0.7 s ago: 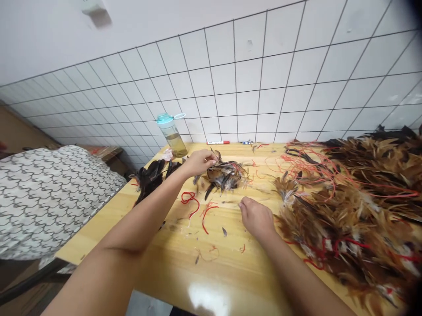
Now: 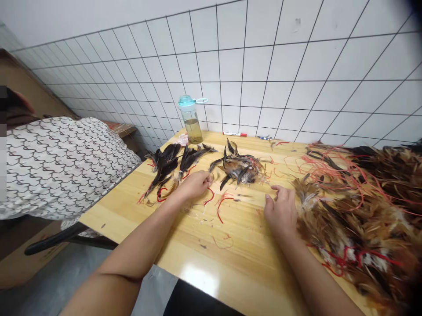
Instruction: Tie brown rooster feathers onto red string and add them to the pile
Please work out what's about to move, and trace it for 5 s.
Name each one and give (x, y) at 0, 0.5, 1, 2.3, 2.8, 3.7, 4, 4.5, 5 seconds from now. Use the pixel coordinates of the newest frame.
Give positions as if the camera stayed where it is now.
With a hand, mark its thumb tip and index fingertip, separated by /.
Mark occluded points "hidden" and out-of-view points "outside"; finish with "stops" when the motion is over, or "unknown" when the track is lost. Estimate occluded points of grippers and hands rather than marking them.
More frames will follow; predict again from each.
brown rooster feather: (215, 165) (214, 164) (217, 157) (257, 185) (261, 182) (253, 183) (252, 184) (254, 185) (265, 180)
narrow black feather: (224, 182) (224, 182) (224, 182) (224, 182) (225, 181) (244, 180) (246, 183) (250, 184) (261, 182)
left hand: (208, 184)/(209, 184) (209, 169)/(209, 170) (212, 167)/(211, 169) (214, 178)/(215, 177) (224, 177)/(225, 177) (252, 196)/(243, 196) (250, 199)/(242, 199) (251, 201)/(243, 201) (229, 176)/(236, 174)
right hand: (269, 195)/(271, 188) (268, 196)/(269, 189) (267, 197)/(270, 188) (255, 200)/(253, 206) (259, 196)/(256, 202) (253, 199)/(251, 205) (249, 201)/(248, 207) (248, 204)/(249, 210) (256, 196)/(255, 203)

